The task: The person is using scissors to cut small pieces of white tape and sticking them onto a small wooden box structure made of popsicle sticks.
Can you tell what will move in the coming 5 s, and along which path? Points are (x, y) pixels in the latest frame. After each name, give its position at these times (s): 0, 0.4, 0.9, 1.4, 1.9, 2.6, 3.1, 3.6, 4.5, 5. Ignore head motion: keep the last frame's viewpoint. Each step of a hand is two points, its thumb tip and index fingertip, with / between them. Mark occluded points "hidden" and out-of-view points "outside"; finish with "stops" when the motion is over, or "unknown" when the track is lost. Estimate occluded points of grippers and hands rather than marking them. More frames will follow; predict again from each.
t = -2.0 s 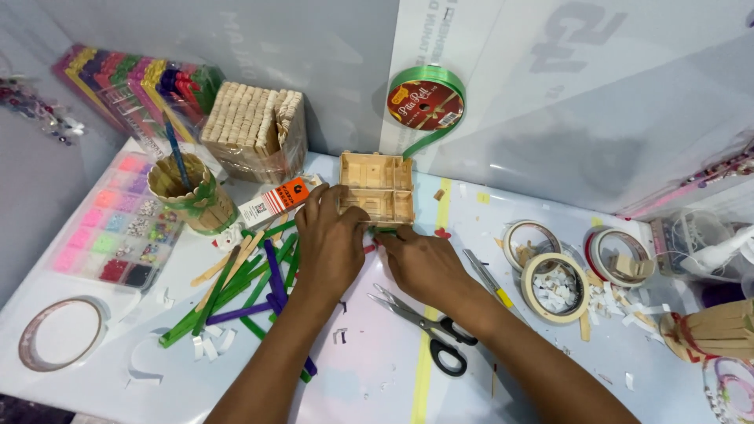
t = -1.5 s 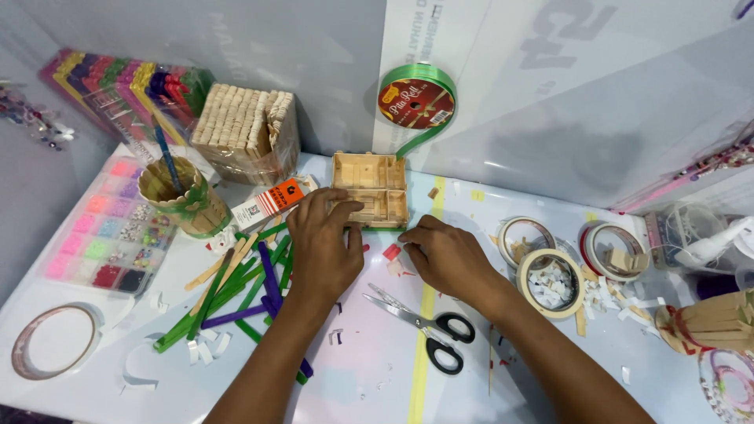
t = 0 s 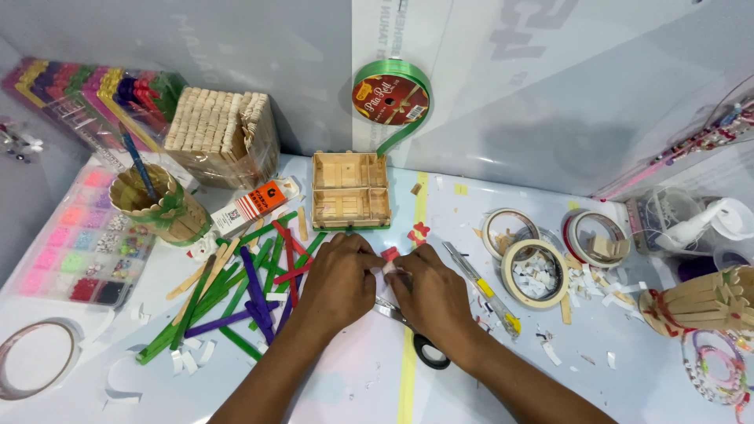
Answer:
black-handled scissors: (410, 325) (410, 325) (410, 325) (410, 325) (410, 325) (410, 325) (414, 314) (403, 279) (386, 271) (389, 266)
small pinkish-white and red tape piece: (390, 267) (382, 269) (382, 266) (399, 257) (398, 253) (375, 232) (318, 203) (325, 208) (370, 233) (376, 238)
left hand: (367, 274)/(383, 267) (360, 273)/(372, 267) (367, 265)/(375, 257) (386, 258)/(390, 254) (392, 257)/(395, 252) (371, 237)/(374, 243) (309, 211)/(323, 218) (323, 215)/(330, 216) (367, 241)/(371, 241) (374, 245)/(380, 252)
right hand: (394, 281)/(396, 268) (383, 283)/(394, 267) (388, 278)/(386, 266) (411, 243)/(404, 240) (409, 254)/(400, 253) (425, 318)/(417, 286) (428, 343)/(420, 305) (434, 296)/(430, 265) (391, 311)/(381, 267) (392, 305)/(384, 264)

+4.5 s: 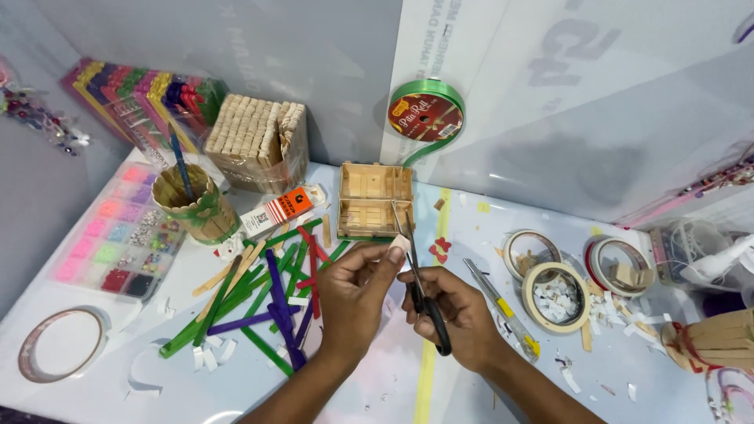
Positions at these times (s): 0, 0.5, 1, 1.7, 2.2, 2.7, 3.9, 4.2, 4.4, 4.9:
right hand: (416, 323)/(407, 279) (418, 317)/(410, 276) (417, 317)/(405, 279) (416, 316)/(396, 283) (412, 311)/(395, 284) (408, 310)/(394, 283) (403, 313)/(395, 280) (400, 317)/(395, 284) (405, 316)/(398, 294) (408, 316)/(399, 289)

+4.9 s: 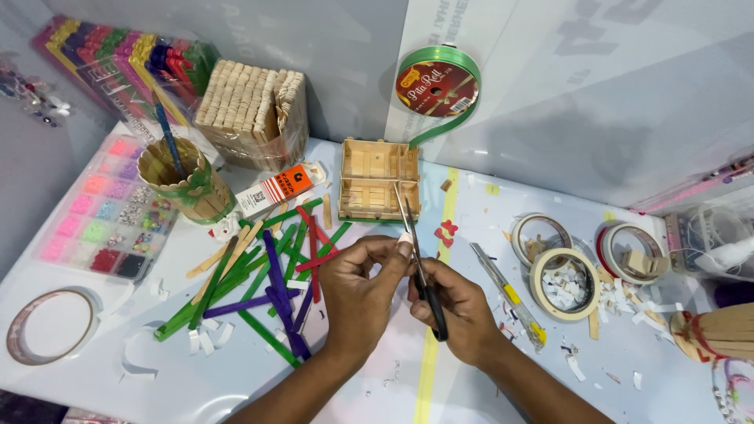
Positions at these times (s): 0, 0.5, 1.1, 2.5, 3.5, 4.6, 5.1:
left hand: (406, 245)/(411, 253) (406, 245)/(408, 250) (410, 246)/(412, 249) (411, 244)/(411, 252) (413, 249)/(413, 251) (411, 248)/(414, 250) (403, 243)/(414, 234)

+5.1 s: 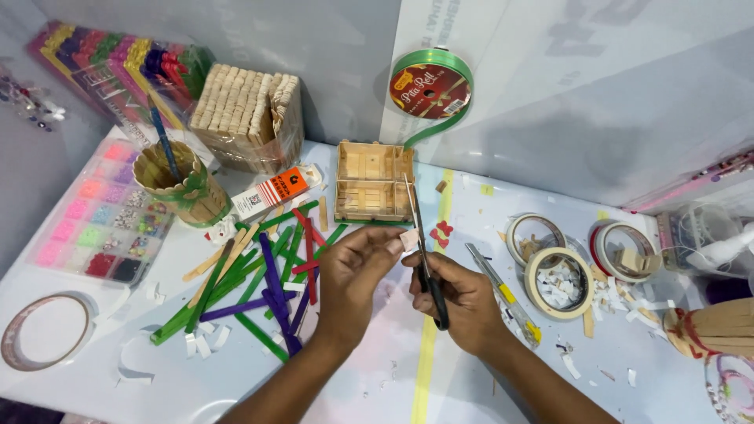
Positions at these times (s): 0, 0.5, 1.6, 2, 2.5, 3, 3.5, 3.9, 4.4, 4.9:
black-handled scissors: (424, 257) (417, 262) (419, 271) (418, 268) (420, 268) (420, 263) (417, 265) (420, 267) stops
left hand: (398, 244)/(409, 234) (404, 246)/(407, 247) (400, 254)/(404, 255) (401, 250)/(404, 255) (400, 251)/(403, 251) (401, 242)/(404, 245) (403, 245)/(407, 248) stops
right hand: (412, 298)/(407, 265) (400, 303)/(400, 263) (405, 311)/(400, 282) (407, 309)/(400, 274) (413, 310)/(403, 271) (411, 304)/(402, 268) (403, 307)/(405, 257) (407, 307)/(403, 273) (414, 309)/(405, 269) (414, 313)/(406, 263)

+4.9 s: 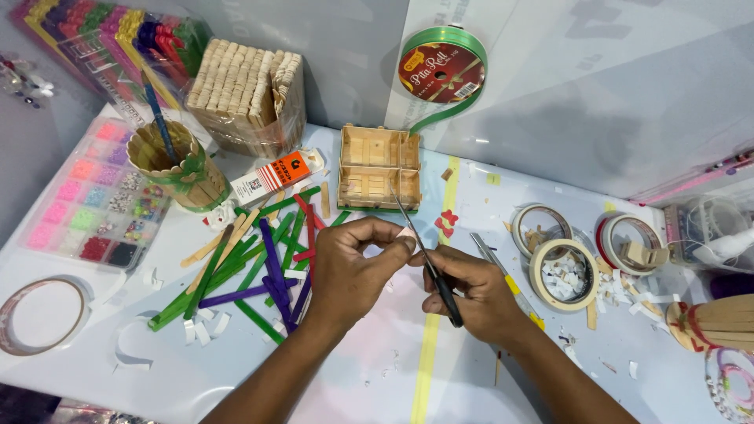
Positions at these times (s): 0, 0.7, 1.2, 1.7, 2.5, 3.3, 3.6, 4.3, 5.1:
black-handled scissors: (429, 260) (425, 253) (426, 257) (425, 258) (426, 252) (557, 210) (492, 263) (541, 265) (562, 262)
small pinkish-white and red tape piece: (406, 234) (408, 226) (407, 230) (405, 230) (402, 227) (424, 235) (459, 285) (501, 287) (515, 279)
left hand: (410, 244)/(415, 242) (412, 232)/(411, 241) (409, 239)/(410, 246) (409, 243)/(409, 243) (401, 238)/(404, 237) (421, 246)/(424, 242) (459, 289)/(460, 291) (414, 222)/(419, 227) (412, 206)/(426, 198)
right hand: (419, 305)/(412, 253) (413, 295)/(408, 255) (415, 294)/(407, 266) (414, 300)/(411, 250) (415, 295)/(413, 254) (500, 249)/(524, 203) (465, 296)/(476, 259) (504, 292)/(518, 260) (524, 283)/(534, 253)

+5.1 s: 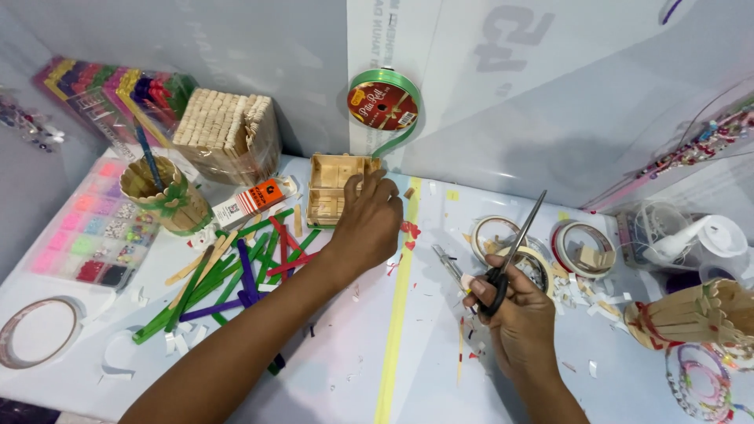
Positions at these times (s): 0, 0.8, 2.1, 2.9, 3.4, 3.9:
black-handled scissors: (507, 264) (489, 271) (473, 273) (420, 305) stops
small pinkish-white and red tape piece: (467, 281) (448, 295) (425, 293) (405, 274) stops
left hand: (375, 222)/(388, 214) (445, 307)/(445, 302) (421, 294)/(418, 304) (403, 277)/(405, 284) stops
right hand: (473, 285)/(484, 258) (455, 294)/(470, 268) (442, 295)/(452, 267) (415, 335)/(404, 310) stops

